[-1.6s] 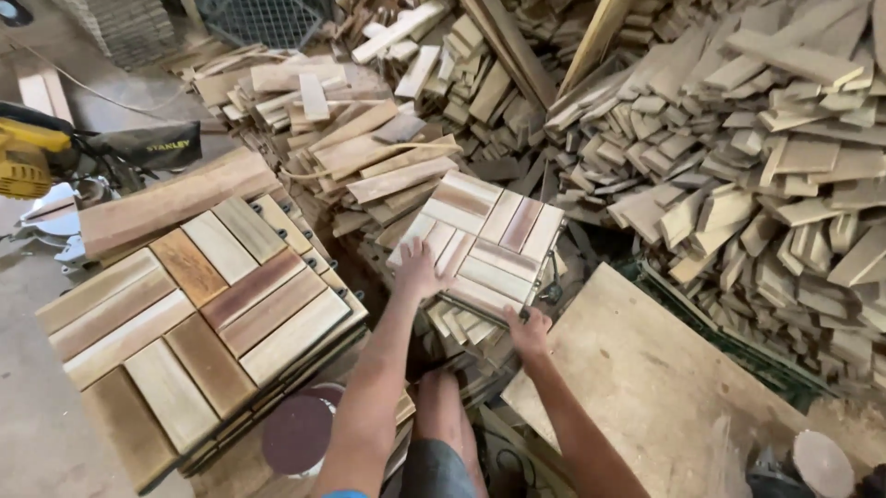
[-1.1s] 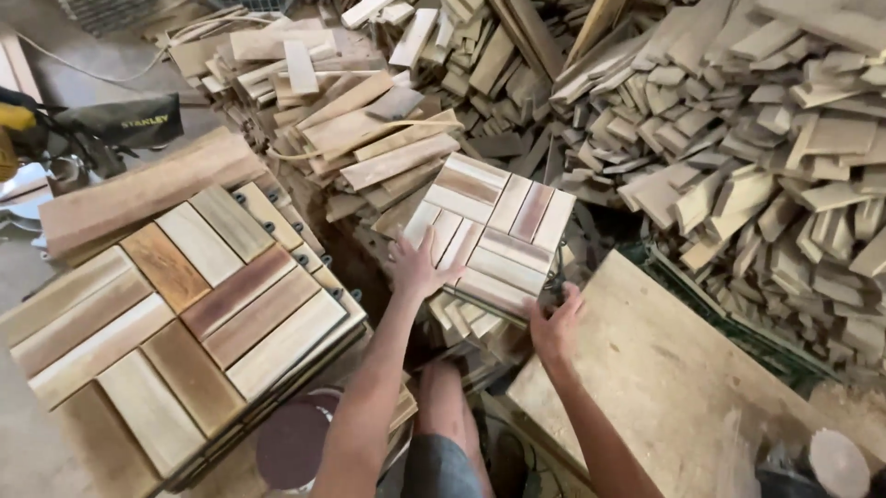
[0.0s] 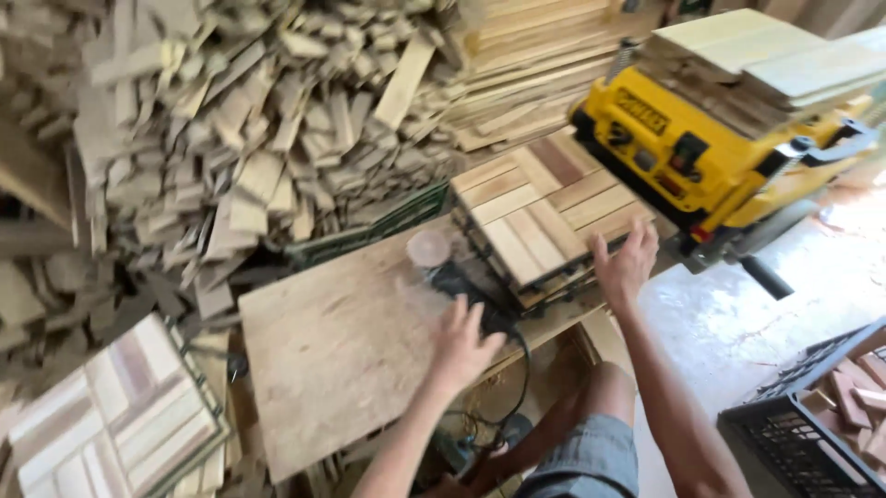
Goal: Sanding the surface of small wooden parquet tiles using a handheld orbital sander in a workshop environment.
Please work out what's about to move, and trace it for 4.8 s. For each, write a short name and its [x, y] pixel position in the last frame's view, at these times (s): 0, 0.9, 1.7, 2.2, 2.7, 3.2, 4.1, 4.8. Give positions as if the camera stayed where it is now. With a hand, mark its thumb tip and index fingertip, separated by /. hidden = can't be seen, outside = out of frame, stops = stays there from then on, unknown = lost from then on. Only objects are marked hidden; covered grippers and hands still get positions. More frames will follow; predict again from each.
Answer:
wooden parquet tile with one dark red slat: [548, 198] [534, 247] [370, 386] [381, 393] [364, 375] [322, 380] [364, 379] [362, 377]
left hand: [496, 334]/[476, 302] [483, 297]/[474, 299] [307, 444]/[322, 462] [316, 437]/[323, 475] [295, 472]/[315, 467] [337, 451]/[337, 456] [300, 420]/[281, 433] [364, 453]/[384, 461]
right hand: [592, 239]/[627, 217] [634, 271]/[638, 276] [448, 379]/[459, 394] [452, 384]/[472, 405] [439, 380]/[438, 396] [382, 358]/[391, 350] [438, 424]/[455, 420] [404, 309]/[403, 297]

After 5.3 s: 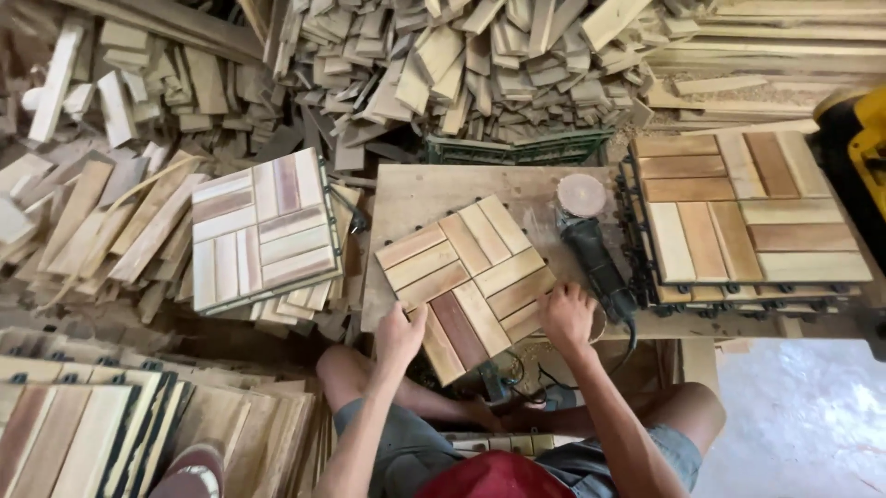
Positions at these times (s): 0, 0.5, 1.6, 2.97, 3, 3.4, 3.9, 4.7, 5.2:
wooden parquet tile with one dark red slat: [468, 284] [473, 280] [469, 244] [467, 253] [468, 254] [466, 257] [465, 258] [457, 262] [457, 262]
handheld electric sander: [591, 246] [591, 246] [591, 246] [572, 277] [573, 276] [577, 282] [572, 310] [556, 352] [561, 353]
left hand: [424, 308]/[408, 311] [450, 364]/[431, 359] [444, 282]/[407, 256] [444, 291]/[409, 272] [445, 293]/[409, 274] [445, 296]/[408, 275] [444, 291]/[411, 270] [579, 394]/[586, 399] [580, 410]/[581, 350]
right hand: [544, 297]/[557, 290] [570, 351]/[578, 314] [623, 311]/[621, 292] [561, 347]/[595, 308] [562, 345]/[596, 308] [550, 290]/[586, 283] [546, 312]/[582, 310] [566, 339]/[555, 303] [549, 344]/[589, 283]

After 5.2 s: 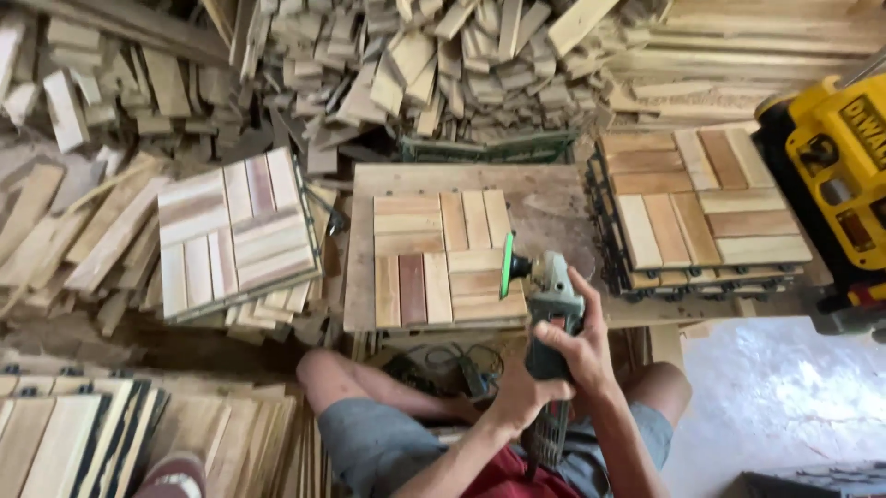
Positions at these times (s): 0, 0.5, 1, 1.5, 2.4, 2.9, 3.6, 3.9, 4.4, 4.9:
wooden parquet tile with one dark red slat: [444, 256] [444, 256] [444, 256] [454, 243] stops
handheld electric sander: [550, 339] [548, 351] [562, 347] [523, 330] [521, 326] [551, 324] [514, 325] [528, 321] [560, 319] [506, 327]
left hand: [571, 391]/[567, 336] [576, 385]/[573, 370] [448, 332]/[417, 289] [434, 269]/[408, 265] [431, 259]/[398, 244] stops
right hand: [538, 331]/[571, 272] [553, 317]/[562, 281] [527, 330]/[551, 280] [490, 325]/[500, 279] [497, 327]/[504, 284] [526, 318]/[539, 278] [492, 329]/[499, 286] [505, 323]/[514, 281] [532, 310]/[550, 273] [482, 330]/[490, 286]

